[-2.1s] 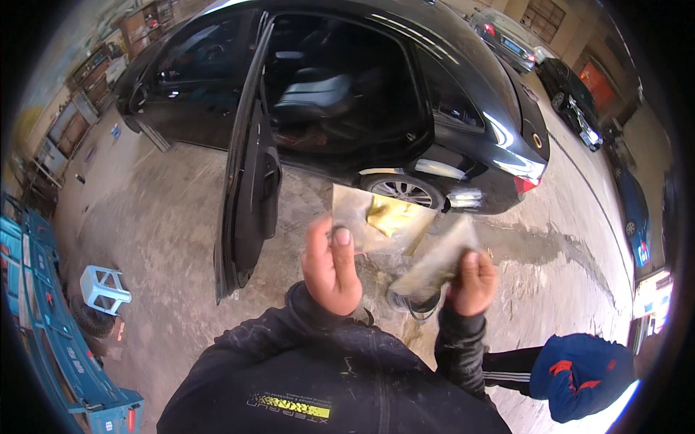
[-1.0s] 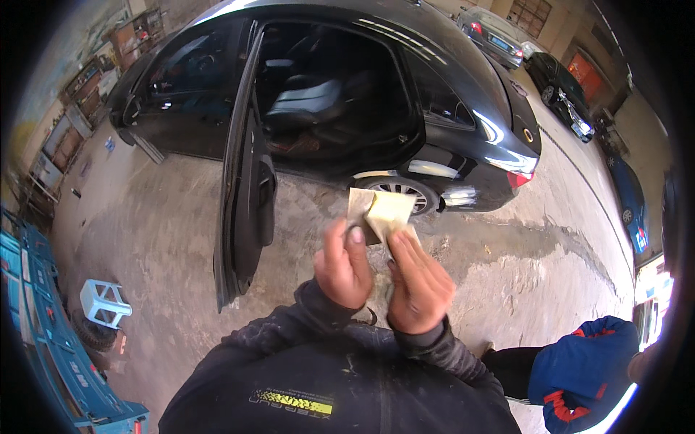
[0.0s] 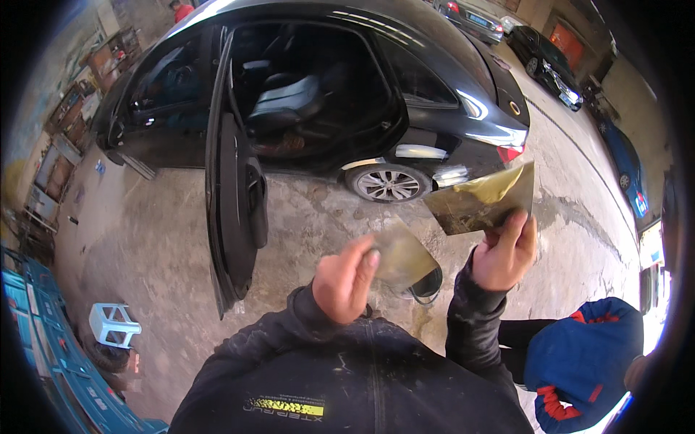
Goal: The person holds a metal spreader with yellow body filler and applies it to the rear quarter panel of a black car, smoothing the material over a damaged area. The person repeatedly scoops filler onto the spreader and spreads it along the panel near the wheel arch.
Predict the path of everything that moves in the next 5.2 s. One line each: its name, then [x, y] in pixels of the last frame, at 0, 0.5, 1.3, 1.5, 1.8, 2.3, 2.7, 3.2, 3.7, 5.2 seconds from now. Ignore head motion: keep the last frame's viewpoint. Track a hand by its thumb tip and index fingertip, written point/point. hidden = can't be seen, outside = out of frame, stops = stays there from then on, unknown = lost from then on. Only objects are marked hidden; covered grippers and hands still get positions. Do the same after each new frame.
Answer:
wide metal filler spreader: [402, 257] [348, 210] [359, 214] [392, 236] [385, 237] [363, 227] [387, 249] [444, 251] [392, 144] [352, 153]
metal filler spreader: [483, 201] [442, 208] [416, 244] [422, 234] [441, 224] [405, 226] [449, 213] [481, 214] [428, 211] [448, 169]
left hand: [375, 258]/[375, 236] [320, 230]/[313, 209] [329, 230]/[325, 207] [377, 253]/[375, 234] [359, 235]/[360, 216] [327, 215]/[329, 196] [367, 215]/[377, 208] [434, 217]/[442, 217] [376, 126]/[382, 128] [346, 142]/[348, 140]
right hand: [505, 212]/[491, 208] [430, 233]/[431, 210] [445, 234]/[436, 240] [456, 220]/[443, 227] [466, 250]/[457, 223] [420, 246]/[415, 232] [480, 204]/[467, 208] [485, 192]/[476, 187] [445, 205]/[437, 201] [448, 169]/[453, 166]

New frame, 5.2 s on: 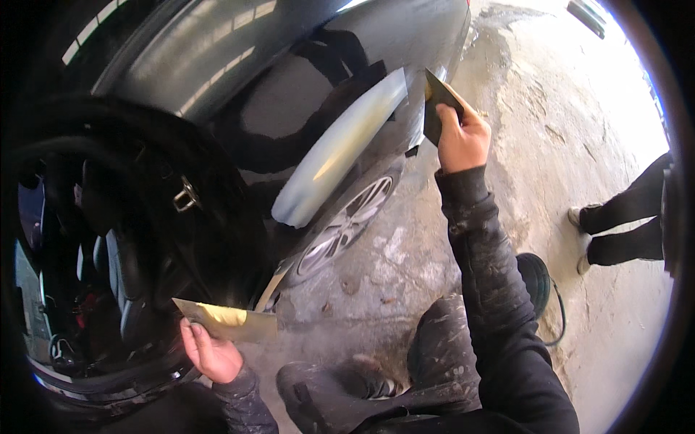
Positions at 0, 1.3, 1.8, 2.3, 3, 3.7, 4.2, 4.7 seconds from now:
wide metal filler spreader: [228, 322] [242, 328] [261, 303] [262, 302] [255, 317] [287, 349] [295, 340] [294, 345]
metal filler spreader: [440, 106] [406, 81] [385, 104] [338, 152] [287, 266] [346, 309] [411, 81] [343, 119]
left hand: [191, 330]/[192, 313] [212, 332]/[214, 317] [230, 296]/[239, 287] [232, 297]/[240, 287] [227, 323]/[226, 306] [250, 365]/[249, 346] [264, 347]/[267, 337] [263, 349]/[268, 340]
right hand: [442, 106]/[441, 89] [405, 94]/[410, 67] [381, 122]/[389, 90] [334, 174]/[344, 134] [310, 280]/[294, 257] [375, 306]/[356, 297] [428, 79]/[421, 57] [351, 137]/[346, 104]

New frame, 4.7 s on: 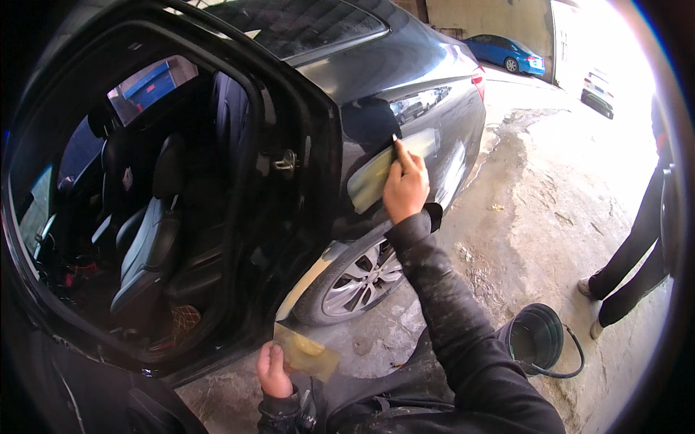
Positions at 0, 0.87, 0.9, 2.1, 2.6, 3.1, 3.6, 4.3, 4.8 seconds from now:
wide metal filler spreader: [306, 353] [292, 337] [292, 339] [288, 333] [286, 336] [237, 345] [286, 368] [298, 372] [301, 372]
metal filler spreader: [396, 150] [417, 245] [430, 227] [386, 319] [330, 329] [350, 287] [362, 246] [367, 249] [371, 249]
left hand: [274, 346]/[280, 342] [254, 338]/[260, 322] [256, 340]/[261, 324] [258, 351]/[255, 340] [279, 364]/[278, 354] [219, 364]/[210, 356] [264, 372]/[264, 368] [276, 377]/[277, 374] [278, 377]/[279, 373]
right hand: [400, 161]/[399, 141] [420, 256]/[411, 242] [430, 236]/[423, 222] [397, 309]/[389, 301] [329, 361]/[313, 342] [355, 301]/[345, 283] [354, 266]/[338, 260] [361, 266]/[346, 263] [366, 265]/[348, 260]

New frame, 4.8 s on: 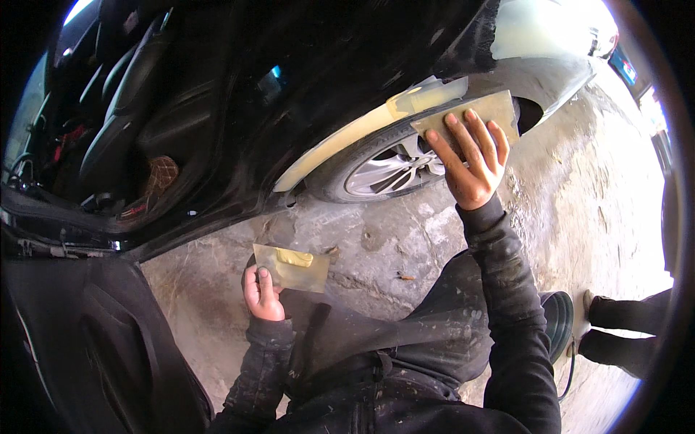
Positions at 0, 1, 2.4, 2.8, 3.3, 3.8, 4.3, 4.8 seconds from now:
wide metal filler spreader: [292, 268] [293, 273] [289, 276] [287, 277] [289, 274] [337, 288] [264, 262] [266, 277]
metal filler spreader: [467, 126] [413, 125] [363, 161] [339, 164] [371, 225] [388, 278] [464, 165] [456, 100]
left hand: [260, 271]/[264, 264] [260, 277]/[265, 270] [261, 282]/[265, 276] [260, 281]/[263, 275] [258, 279]/[263, 271] [295, 283]/[297, 266] [233, 261]/[235, 252] [238, 274]/[242, 267]
right hand: [445, 146]/[426, 127] [397, 152]/[372, 141] [350, 182]/[322, 176] [332, 184]/[302, 180] [369, 245]/[343, 234] [401, 306]/[384, 268] [471, 175]/[476, 155] [445, 127]/[463, 88]

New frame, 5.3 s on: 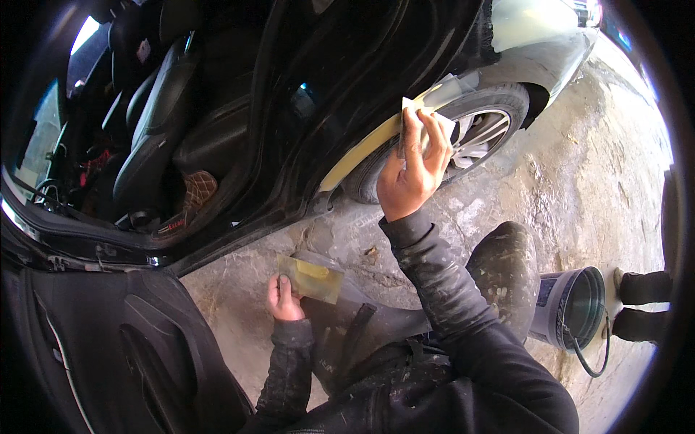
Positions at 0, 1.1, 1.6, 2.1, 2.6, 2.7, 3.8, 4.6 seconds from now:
wide metal filler spreader: [309, 279] [308, 282] [310, 284] [308, 280] [313, 277] [315, 276] [449, 256] [543, 322]
metal filler spreader: [426, 125] [366, 179] [348, 204] [362, 221] [355, 196] [374, 183] [536, 204] [579, 276]
left hand: [281, 278]/[285, 273] [279, 282]/[280, 275] [279, 284]/[279, 276] [281, 280]/[282, 272] [285, 277]/[288, 271] [287, 275]/[289, 270] [397, 244]/[405, 228] [537, 277]/[544, 272]
right hand: [407, 148]/[408, 111] [355, 205]/[337, 178] [338, 221]/[323, 204] [371, 213]/[359, 215] [365, 186]/[356, 193] [380, 173]/[374, 180] [560, 211]/[562, 184] [590, 258]/[574, 232]

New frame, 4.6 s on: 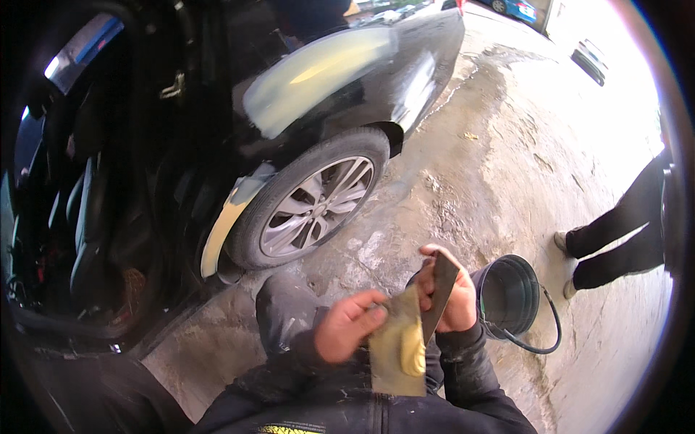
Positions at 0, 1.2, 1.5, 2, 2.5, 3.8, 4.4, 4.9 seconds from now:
wide metal filler spreader: [399, 345] [415, 211] [394, 191] [337, 217] [352, 207] [349, 202] [341, 210] [345, 204]
metal filler spreader: [437, 293] [475, 227] [430, 209] [457, 156] [443, 72] [431, 58] [423, 66] [415, 70]
left hand: [374, 309]/[388, 302] [394, 251]/[373, 237] [392, 232]/[371, 222] [307, 205]/[306, 208] [327, 192]/[326, 197] [327, 189]/[325, 182] [316, 196]/[316, 199] [318, 190]/[317, 185]
right hand: [442, 274]/[422, 253] [452, 266]/[466, 237] [423, 251]/[424, 216] [470, 157]/[467, 148] [446, 78]/[444, 68] [427, 74]/[433, 56] [422, 80]/[430, 62] [412, 87]/[422, 66]

